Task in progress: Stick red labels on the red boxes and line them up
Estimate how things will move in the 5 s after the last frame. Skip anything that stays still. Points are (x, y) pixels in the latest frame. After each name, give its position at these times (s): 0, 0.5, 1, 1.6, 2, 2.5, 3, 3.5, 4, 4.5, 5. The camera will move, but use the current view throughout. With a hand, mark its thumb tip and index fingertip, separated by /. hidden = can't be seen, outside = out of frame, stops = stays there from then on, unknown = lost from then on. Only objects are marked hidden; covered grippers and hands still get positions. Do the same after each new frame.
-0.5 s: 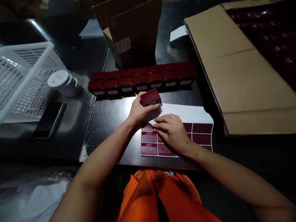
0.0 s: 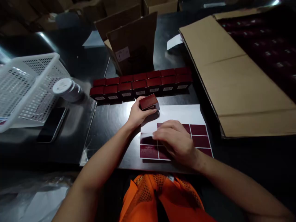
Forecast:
small red box: (149, 103) (163, 123) (165, 128) (165, 129) (165, 129) (165, 129) (163, 123) (150, 108) (147, 104) stops
sheet of red labels: (174, 132) (171, 131) (171, 131) (171, 131) (171, 131) (171, 131) (171, 131) (164, 128) stops
red label: (148, 140) (159, 133) (169, 126) (169, 126) (169, 126) (169, 126) (166, 123) (150, 106) (147, 103) stops
left hand: (158, 110)/(149, 100) (169, 127)/(165, 114) (168, 129)/(169, 119) (169, 130)/(170, 120) (168, 130)/(169, 120) (169, 130)/(169, 120) (166, 126)/(163, 115) (159, 114)/(148, 103) (156, 110)/(146, 102) stops
right hand: (159, 135)/(153, 136) (198, 114)/(201, 115) (172, 122)/(174, 122) (172, 122)/(174, 122) (172, 123)/(174, 123) (171, 123)/(173, 122) (175, 116)/(187, 96) (162, 129)/(159, 117) (161, 129)/(159, 123) (160, 126)/(158, 120) (159, 127)/(159, 121)

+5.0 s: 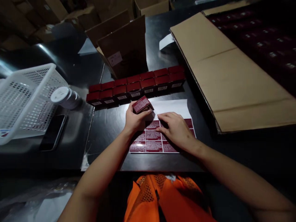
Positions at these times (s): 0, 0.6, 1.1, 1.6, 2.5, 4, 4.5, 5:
small red box: (142, 106) (142, 106) (143, 105) (153, 115) (159, 123) (159, 125) (155, 117) (148, 121)
sheet of red labels: (160, 127) (161, 129) (164, 124) (164, 122) stops
red label: (153, 125) (152, 124) (154, 135) (160, 130) (176, 117) (161, 123) (155, 117) hidden
left hand: (151, 111)/(142, 104) (151, 110)/(141, 103) (153, 110)/(142, 102) (151, 129)/(152, 100) (165, 129)/(159, 113) (162, 127)/(160, 115) (163, 130)/(154, 111) (148, 130)/(148, 117)
right hand: (157, 128)/(156, 121) (157, 127)/(155, 122) (158, 128)/(157, 131) (157, 127)/(188, 87) (184, 111)/(186, 109) (167, 118)/(169, 116) (173, 113)/(185, 95) (159, 128)/(156, 114)

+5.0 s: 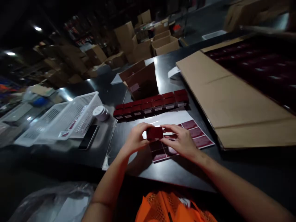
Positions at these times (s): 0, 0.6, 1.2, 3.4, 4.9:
small red box: (154, 133) (116, 120) stops
sheet of red labels: (176, 136) (176, 136) (170, 136) (165, 142) (166, 137)
red label: (174, 130) (174, 130) (174, 130) hidden (179, 104)
left hand: (154, 140)/(154, 129) (120, 123)/(110, 114) (172, 142)/(168, 126) (163, 146)/(165, 125) (161, 134)/(157, 121)
right hand: (161, 137)/(159, 127) (161, 141)/(158, 125) (180, 132)/(174, 122) unknown

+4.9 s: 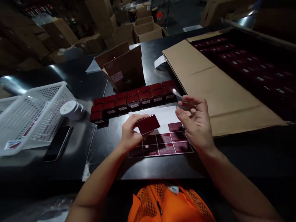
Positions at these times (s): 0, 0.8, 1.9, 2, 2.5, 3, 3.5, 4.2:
small red box: (148, 125) (144, 128) (149, 130) (149, 130) (149, 130) (149, 130) (151, 131) (140, 120)
red label: (178, 94) (168, 116) (154, 132) (154, 132) (153, 132) (153, 132) (152, 132) hidden
left hand: (154, 130)/(148, 116) (148, 132)/(138, 112) (157, 137)/(142, 113) (157, 137)/(143, 114) (158, 137)/(144, 115) (158, 140)/(144, 115) (157, 139)/(145, 117) (142, 123)/(137, 111)
right hand: (176, 109)/(184, 99) (173, 112)/(175, 109) (160, 127)/(163, 109) (159, 127)/(163, 108) (158, 128)/(163, 110) (158, 127)/(163, 109) (156, 128)/(166, 108) (174, 132)/(167, 117)

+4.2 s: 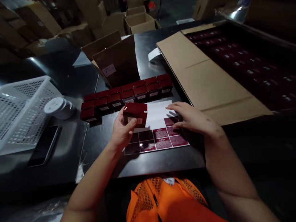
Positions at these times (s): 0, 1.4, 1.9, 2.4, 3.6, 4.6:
small red box: (136, 115) (136, 112) (136, 112) (138, 112) (153, 123) (156, 127)
sheet of red labels: (154, 128) (140, 131) (139, 130) (140, 127) stops
red label: (171, 121) (155, 123) (154, 124) (159, 128) (168, 115) (157, 123)
left hand: (138, 118)/(133, 106) (136, 108)/(130, 108) (137, 108)/(130, 108) (140, 110)/(132, 107) (155, 131)/(148, 117) (156, 134)/(152, 120)
right hand: (170, 126)/(163, 111) (161, 124)/(157, 126) (161, 124)/(157, 126) (159, 121)/(159, 123) (172, 111)/(176, 111) (161, 118)/(164, 120)

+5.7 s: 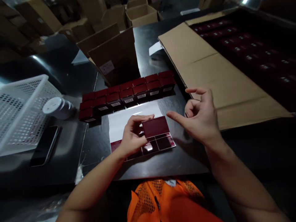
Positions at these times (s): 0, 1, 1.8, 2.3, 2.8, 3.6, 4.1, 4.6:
small red box: (155, 128) (99, 110) (101, 113) stops
sheet of red labels: (140, 129) (145, 145) (148, 129) (165, 122) (172, 123) (169, 121) (171, 123) (163, 120)
red label: (116, 146) (116, 146) (116, 146) (116, 146) (146, 127) hidden outside hidden
left hand: (156, 137)/(147, 121) (167, 160)/(168, 144) (141, 133)/(144, 118) (144, 140)/(147, 117) (146, 138)/(147, 119) (146, 138)/(147, 118) (147, 140)/(148, 117) (148, 138)/(146, 112)
right hand: (166, 112)/(184, 91) (101, 116)/(96, 108) (164, 142)/(159, 130) (147, 133)/(145, 122) (152, 131)/(150, 124) (286, 74)/outside (247, 64)/(267, 50) (217, 64)/outside

